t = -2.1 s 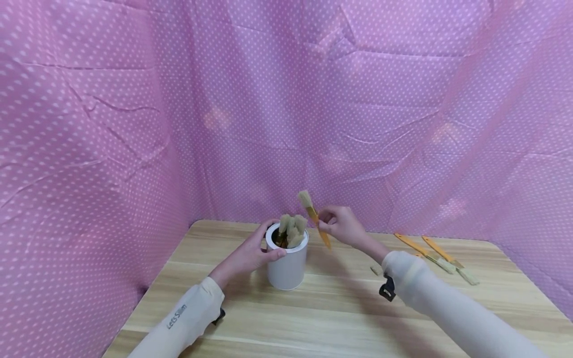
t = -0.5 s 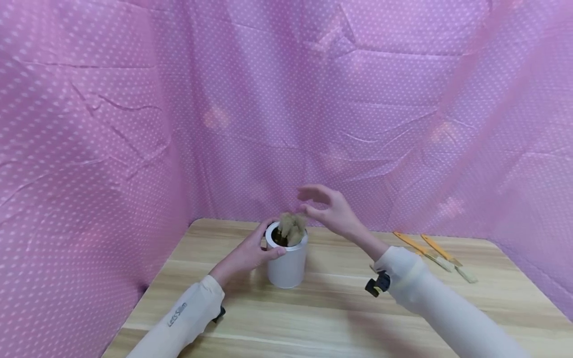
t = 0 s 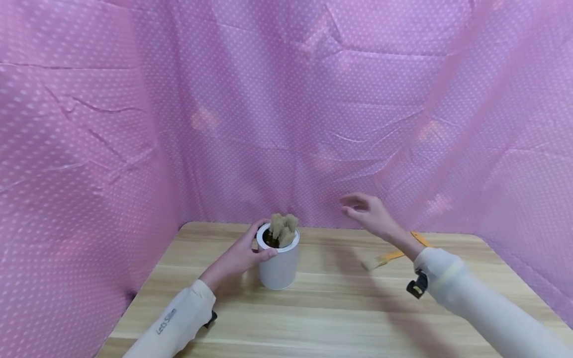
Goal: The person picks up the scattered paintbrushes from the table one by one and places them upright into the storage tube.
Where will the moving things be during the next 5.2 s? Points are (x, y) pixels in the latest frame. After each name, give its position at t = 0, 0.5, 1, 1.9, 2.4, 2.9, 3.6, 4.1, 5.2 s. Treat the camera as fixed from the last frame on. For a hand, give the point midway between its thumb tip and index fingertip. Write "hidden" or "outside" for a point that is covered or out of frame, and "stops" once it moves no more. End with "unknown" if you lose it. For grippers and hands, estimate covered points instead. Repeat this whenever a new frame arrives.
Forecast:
orange-handled paintbrush: (385, 260) (385, 260) (385, 260) (399, 261) (398, 268) (394, 264) (378, 242) (366, 223) hidden
white storage tube: (278, 261) (278, 261) (278, 261) (278, 261) (278, 261) (278, 261) (278, 261) (291, 259) (302, 256)
left hand: (271, 236) (271, 237) (270, 237) (271, 235) (271, 236) (272, 237) (272, 237) (284, 235) (293, 233)
right hand: (338, 206) (377, 219) (407, 227) (395, 250) (389, 258) (388, 256) (363, 242) (338, 226) (323, 217)

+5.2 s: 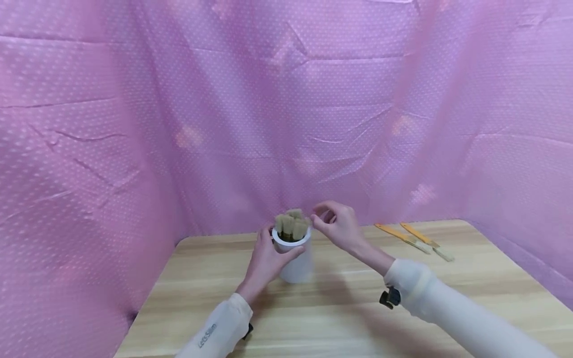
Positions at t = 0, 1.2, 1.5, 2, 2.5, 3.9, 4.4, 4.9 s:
orange-handled paintbrush: (402, 237) (385, 226) (382, 226) (366, 236) (369, 245) (361, 241) (343, 226) (307, 200)
right hand: (308, 216) (378, 228) (379, 229) (360, 238) (362, 247) (359, 244) (342, 231) (308, 213)

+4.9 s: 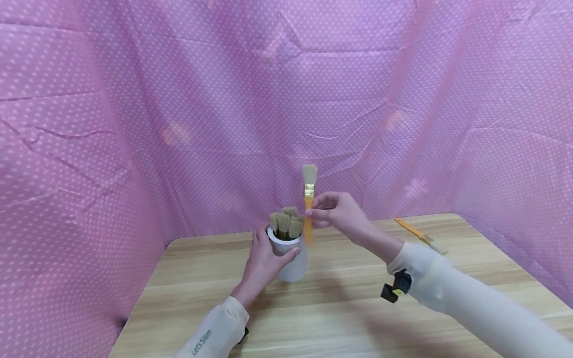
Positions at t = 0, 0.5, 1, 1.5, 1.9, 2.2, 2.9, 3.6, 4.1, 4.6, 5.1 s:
orange-handled paintbrush: (309, 202) (281, 199) hidden hidden hidden hidden hidden hidden hidden hidden hidden
orange-handled paintbrush: (420, 235) (420, 235) (420, 235) (420, 235) (420, 235) (420, 235) (386, 230) (397, 257) (392, 258) (379, 255) (348, 231)
right hand: (304, 213) (277, 206) (285, 212) (337, 214) (382, 221) (385, 232) (375, 230) (387, 248) (382, 252) (367, 247) (337, 227)

